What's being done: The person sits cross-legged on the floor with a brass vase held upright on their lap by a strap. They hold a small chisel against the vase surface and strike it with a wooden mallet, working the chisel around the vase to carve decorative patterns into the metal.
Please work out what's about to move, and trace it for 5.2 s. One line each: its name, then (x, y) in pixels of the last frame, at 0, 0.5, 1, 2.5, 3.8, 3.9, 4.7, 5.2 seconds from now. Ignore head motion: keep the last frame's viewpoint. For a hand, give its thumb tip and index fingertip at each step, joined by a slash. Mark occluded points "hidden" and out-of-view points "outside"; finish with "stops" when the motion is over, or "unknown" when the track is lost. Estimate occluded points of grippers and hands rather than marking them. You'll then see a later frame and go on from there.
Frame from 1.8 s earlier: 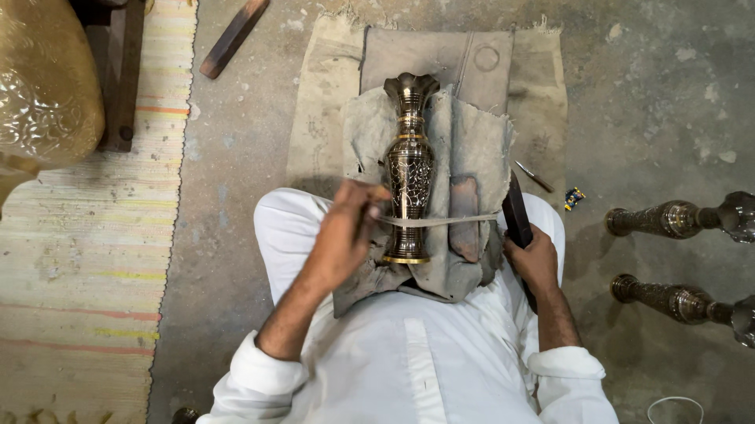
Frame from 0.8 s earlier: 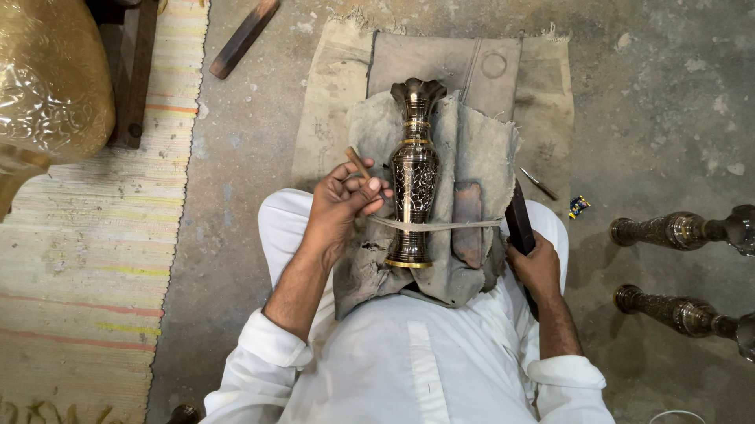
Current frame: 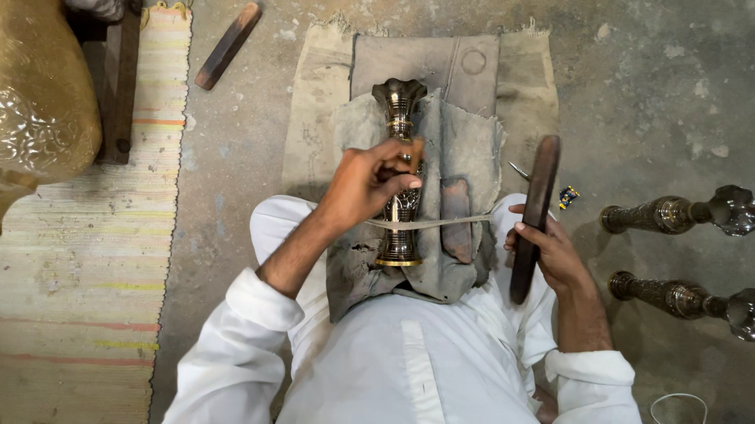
small wooden-handled chisel: (415, 161) (431, 168) (434, 167) (437, 171) (438, 166) (434, 169) (438, 161) (440, 159)
long dark wooden mallet stick: (534, 219) (537, 183) (530, 172) (536, 172) (528, 181) (540, 175) (559, 162) (546, 165)
left hand: (415, 183)/(415, 152) (431, 187)/(433, 157) (433, 187)/(436, 159) (433, 188)/(442, 160) (430, 185)/(438, 159) (426, 186)/(435, 160) (432, 183)/(437, 156) (434, 180)/(438, 154)
right hand: (515, 222)/(510, 208) (511, 197)/(524, 186) (532, 184)/(535, 164) (539, 183)/(541, 162) (529, 190)/(535, 173) (523, 184)/(541, 172) (529, 173)/(546, 158) (528, 175)/(544, 157)

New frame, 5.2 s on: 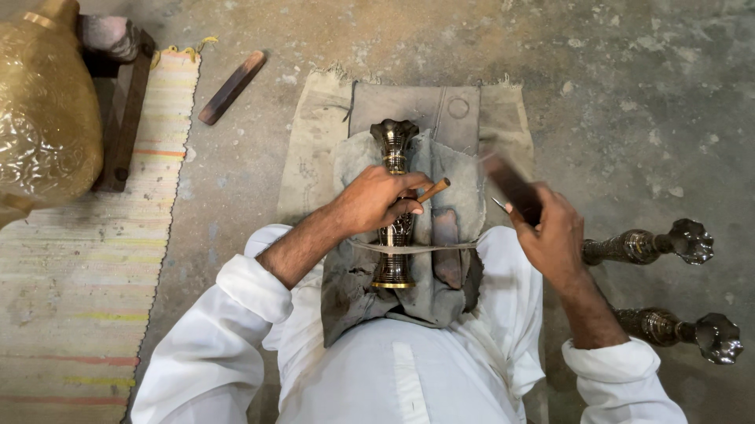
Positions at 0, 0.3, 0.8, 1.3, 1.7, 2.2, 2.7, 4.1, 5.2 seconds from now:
long dark wooden mallet stick: (525, 200) (546, 186) (515, 201) (536, 193) (520, 208) (522, 203) (540, 194) (521, 205) (499, 222)
right hand: (510, 209)/(523, 193) (515, 199)/(530, 187) (512, 209)/(518, 193) (509, 204)/(525, 190) (524, 219)/(525, 200) (517, 212)/(525, 191) (514, 206)/(527, 194) (515, 213)/(522, 192) (485, 240)/(490, 227)

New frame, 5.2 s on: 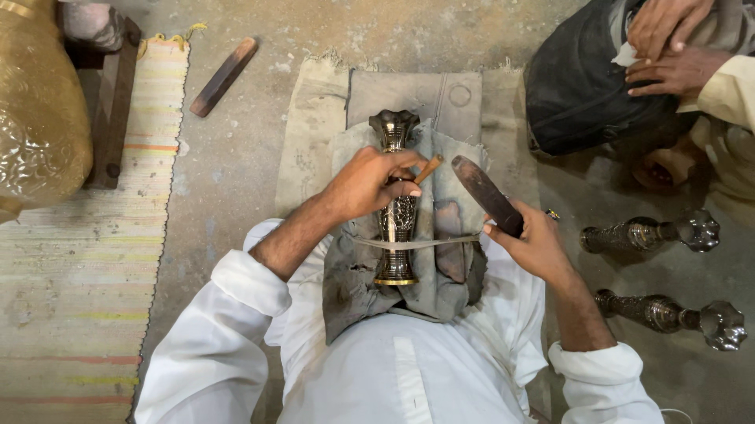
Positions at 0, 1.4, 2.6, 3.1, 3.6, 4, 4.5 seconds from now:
small wooden-handled chisel: (423, 172) (424, 171) (426, 171) (426, 170) (427, 174) (398, 153) (409, 154)
long dark wooden mallet stick: (501, 211) (568, 136) (516, 176) (535, 171) (517, 184) (498, 201) (496, 167)
left hand: (422, 193)/(425, 164) (423, 191)/(423, 164) (424, 189)/(427, 164) (423, 190)/(426, 164) (419, 191)/(430, 164) (404, 172)/(397, 146) (416, 171)/(402, 144)
right hand: (487, 230)/(493, 216) (531, 164)/(550, 150) (522, 191)/(521, 165) (514, 183)/(531, 167) (523, 198)/(522, 173) (482, 224)/(485, 208) (480, 183)/(497, 162)

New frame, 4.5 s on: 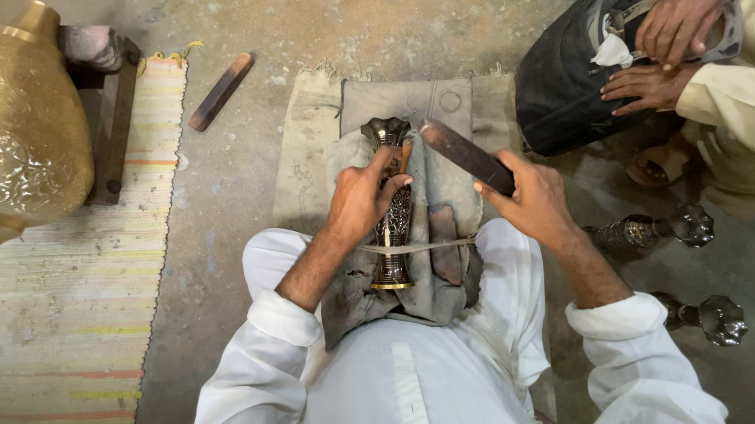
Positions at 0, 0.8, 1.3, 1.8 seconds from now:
long dark wooden mallet stick: (490, 171) (501, 132) (507, 141) (499, 143)
right hand: (475, 187)/(490, 165) (505, 156)/(510, 130) (506, 154)/(503, 129) (504, 160)/(505, 135)

